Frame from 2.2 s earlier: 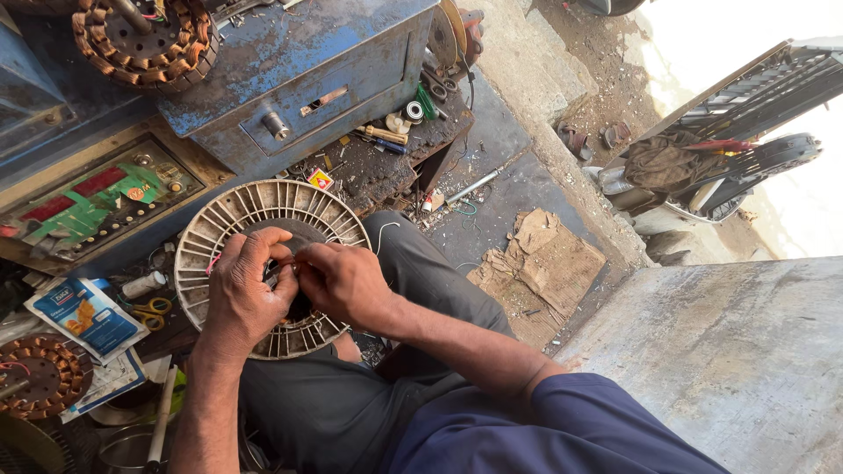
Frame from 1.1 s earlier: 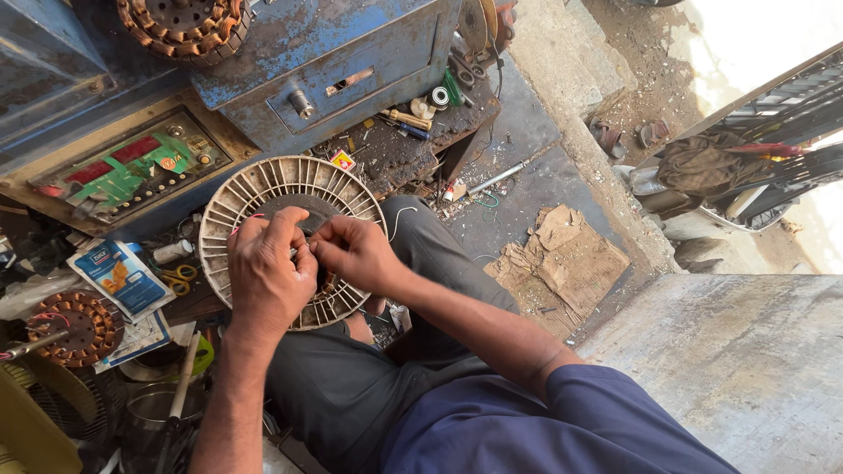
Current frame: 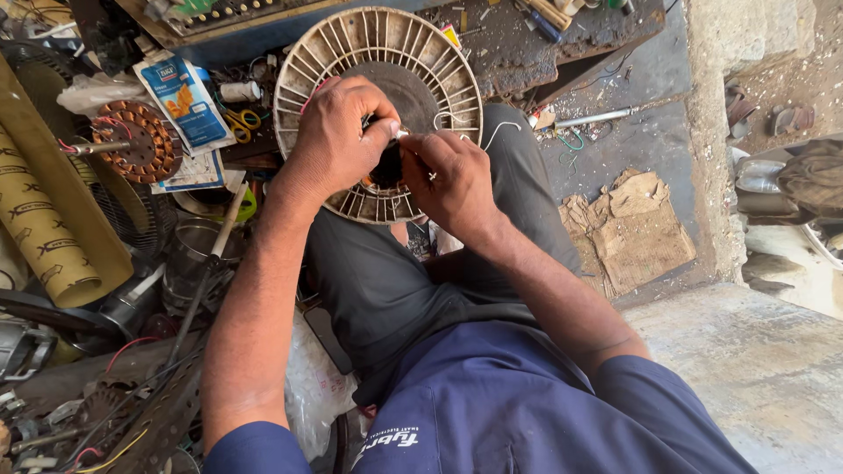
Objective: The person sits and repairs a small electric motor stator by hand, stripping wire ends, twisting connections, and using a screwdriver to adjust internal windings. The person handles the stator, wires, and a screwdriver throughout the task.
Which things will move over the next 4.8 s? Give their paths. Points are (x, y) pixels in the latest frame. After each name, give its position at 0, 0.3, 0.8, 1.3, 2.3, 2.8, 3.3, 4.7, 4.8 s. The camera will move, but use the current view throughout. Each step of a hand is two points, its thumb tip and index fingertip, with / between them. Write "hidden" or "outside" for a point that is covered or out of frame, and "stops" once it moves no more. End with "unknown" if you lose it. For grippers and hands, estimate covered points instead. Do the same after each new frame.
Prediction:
short white binding thread: (400, 134) (398, 128) (398, 139) (392, 124) (392, 110) stops
left hand: (393, 125)/(386, 126) (391, 106)/(385, 113) (385, 111)/(379, 116) (395, 130)/(382, 134) (387, 108)/(383, 102) (385, 111)/(383, 109) (379, 116)/(377, 116) (393, 103)/(380, 110) (388, 101)/(378, 109)
right hand: (408, 155)/(407, 141) (406, 149)/(403, 143) (409, 145)/(416, 138) (403, 124)/(395, 121) (398, 115)/(402, 111) (401, 112)/(405, 110) (403, 111)/(412, 111) (406, 110)/(402, 115) (403, 113)/(400, 114)

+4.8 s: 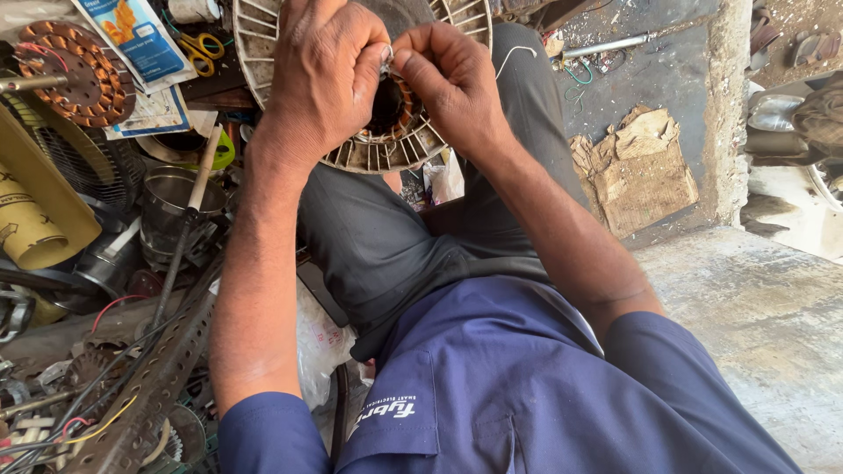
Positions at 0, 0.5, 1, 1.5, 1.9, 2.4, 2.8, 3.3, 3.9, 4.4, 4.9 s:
small copper-wound stator with lead wires: (385, 101) (385, 103) (388, 99) (388, 98) (386, 101) (376, 107) (388, 117) (380, 108) (373, 104) (363, 104) (360, 108)
short white binding thread: (387, 55) (391, 55) (386, 53) (387, 62) (394, 75) (387, 96) (396, 108) (416, 76) hidden hidden hidden
left hand: (381, 43)/(369, 53) (380, 47)/(374, 30) (374, 53)/outside (355, 53)/(352, 43) (373, 72)/(380, 53) (376, 73)/(371, 58) (389, 96)/(400, 83) (391, 73)/(387, 70) (122, 81)/(108, 47) (341, 91)/(309, 58) (248, 87)/(216, 60)
right hand: (399, 58)/(396, 59) (396, 57)/(395, 56) (393, 60)/(391, 56) (402, 67)/(407, 66) (407, 85)/(410, 83) (406, 107)/(400, 116) (407, 116)/(404, 127) (440, 85)/(434, 59) (615, 3)/outside (364, 80)/(360, 46) (352, 78)/(355, 49)

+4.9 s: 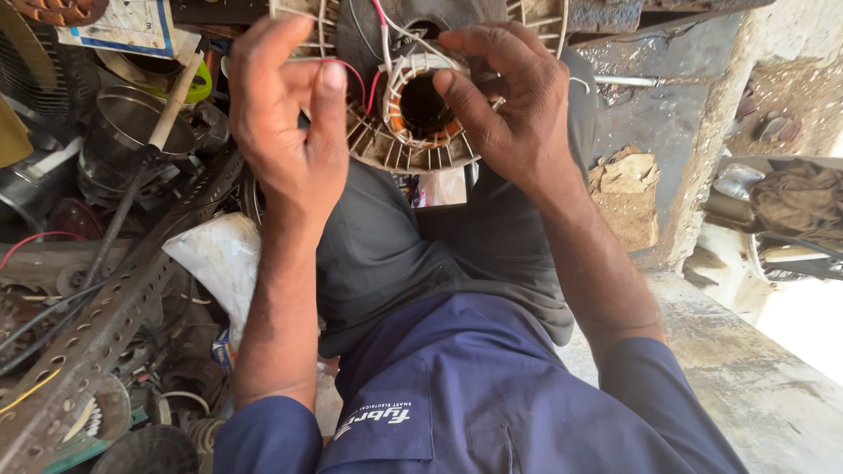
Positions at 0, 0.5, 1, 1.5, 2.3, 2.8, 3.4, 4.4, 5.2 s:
small copper-wound stator with lead wires: (424, 101) (435, 118) (493, 163) (485, 210) (497, 194) (500, 194) (505, 196) (509, 183) (524, 179)
left hand: (333, 60)/(301, 15) (421, 95)/(401, 76) (475, 156)/(442, 101) (476, 197)/(506, 155) (482, 197)/(487, 157) (484, 195)/(483, 165) (482, 192)/(480, 157) (485, 177)/(477, 169) (485, 166)/(493, 151)
right hand: (441, 74)/(452, 41) (462, 102)/(455, 47) (598, 120)/(483, 74) (537, 143)/(467, 155) (505, 185)/(488, 150) (500, 196)/(497, 155) (504, 189)/(505, 147) (507, 219)/(500, 148) (513, 177)/(496, 155)

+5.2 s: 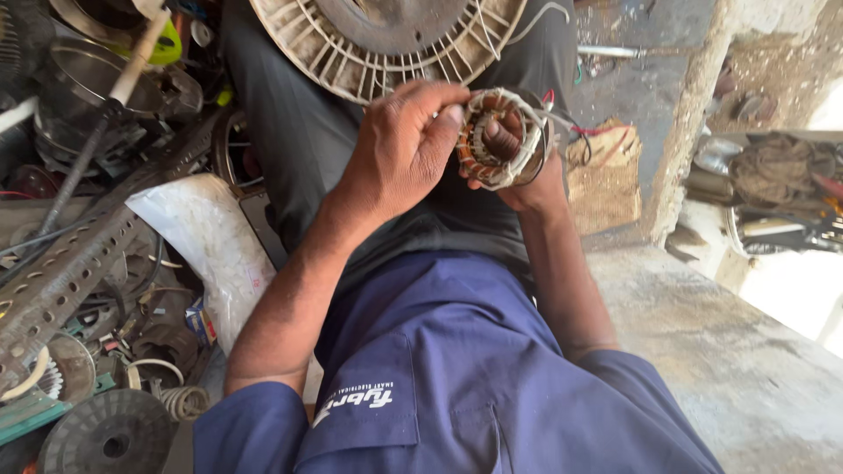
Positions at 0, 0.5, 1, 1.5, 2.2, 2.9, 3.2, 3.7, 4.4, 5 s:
small copper-wound stator with lead wires: (502, 136) (495, 136) (504, 136) (514, 129) (521, 124) (516, 129) (516, 128) (521, 124) (536, 120) (531, 126)
left hand: (460, 109)/(468, 93) (460, 118)/(460, 111) (475, 112)/(484, 93) (479, 112)/(481, 97) (486, 111)/(469, 117) (486, 110)/(472, 115) (485, 114)/(469, 101) (482, 107)/(506, 77) (503, 95)/(492, 101) (502, 110)/(485, 113)
right hand: (490, 129)/(473, 107) (493, 138)/(481, 95) (496, 145)/(499, 101) (514, 158)/(505, 85) (503, 119)/(500, 90) (512, 124)/(497, 91) (512, 124)/(488, 112) (517, 131)/(516, 86) (534, 113)/(519, 89) (524, 115)/(516, 101)

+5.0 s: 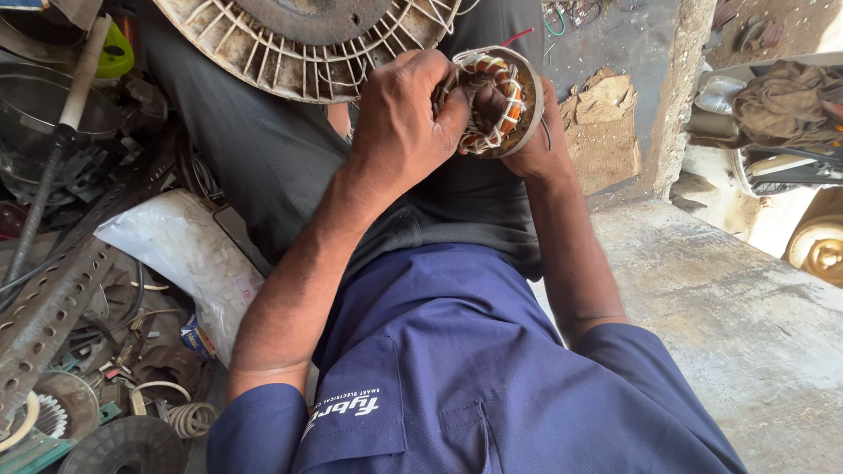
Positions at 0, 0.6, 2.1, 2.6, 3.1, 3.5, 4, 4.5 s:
small copper-wound stator with lead wires: (495, 103) (495, 104) (496, 92) (497, 96) (496, 113) (446, 113) outside outside
left hand: (460, 89)/(442, 95) (452, 83)/(453, 78) (458, 73)/(458, 61) (449, 83)/(455, 68) (475, 100)/(455, 42) (477, 159)/(483, 19) (386, 53)/outside (425, 93)/outside
right hand: (487, 91)/(478, 76) (485, 92)/(464, 79) (497, 89)/(482, 58) (485, 94)/(479, 48) (486, 106)/(483, 64) (434, 100)/(425, 60) (402, 105)/(357, 112) (402, 133)/(358, 135)

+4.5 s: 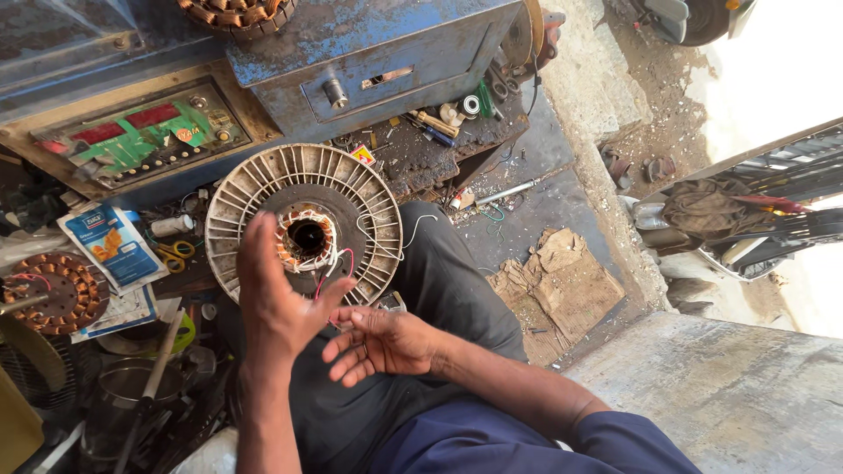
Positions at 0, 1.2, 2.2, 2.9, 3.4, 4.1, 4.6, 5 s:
small copper-wound stator with lead wires: (307, 237) (307, 237) (296, 221) (292, 226) (273, 234) stops
long white string: (403, 248) (403, 248) (403, 248) (380, 239) (398, 321) (317, 335) (323, 330) (323, 327)
left hand: (354, 282)/(266, 220) (319, 290)/(312, 276) (317, 248)/(311, 248) (327, 253)/(326, 232) (374, 337)/(374, 311) (308, 333)/(308, 291) (317, 328)/(281, 272) (305, 326)/(283, 271)
right hand: (353, 310)/(326, 322) (328, 257)/(330, 253) (384, 275)/(383, 294) (387, 252)/(386, 244) (393, 378)/(386, 363) (335, 345)/(326, 329) (335, 331)/(330, 318) (337, 327)/(338, 298)

